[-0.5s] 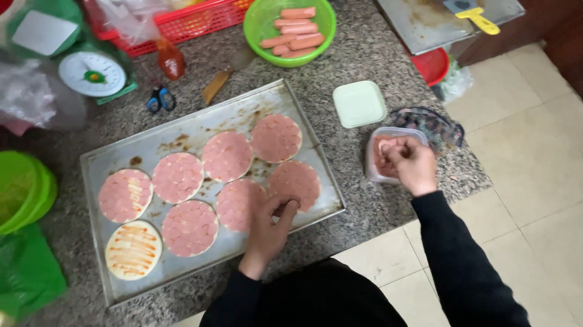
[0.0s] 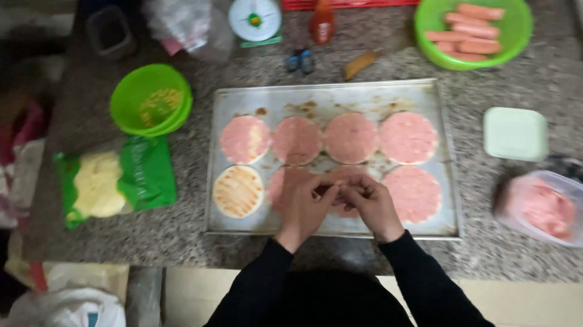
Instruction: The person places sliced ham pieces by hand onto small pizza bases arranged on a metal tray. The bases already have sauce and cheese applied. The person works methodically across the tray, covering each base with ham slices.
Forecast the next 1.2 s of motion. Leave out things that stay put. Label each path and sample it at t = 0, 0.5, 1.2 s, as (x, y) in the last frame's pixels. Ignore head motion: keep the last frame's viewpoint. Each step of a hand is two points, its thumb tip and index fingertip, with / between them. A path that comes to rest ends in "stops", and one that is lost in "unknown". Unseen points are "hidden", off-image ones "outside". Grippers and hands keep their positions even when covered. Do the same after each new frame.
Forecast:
small stack of ham slices: (340, 187) (284, 172) (285, 158)
single ham slice: hidden (226, 164) (238, 143)
left hand: (339, 185)/(336, 181) (231, 162)/(229, 164) (251, 150)/(245, 155)
right hand: (342, 188)/(342, 182) (282, 171)/(278, 170) (286, 159)/(281, 167)

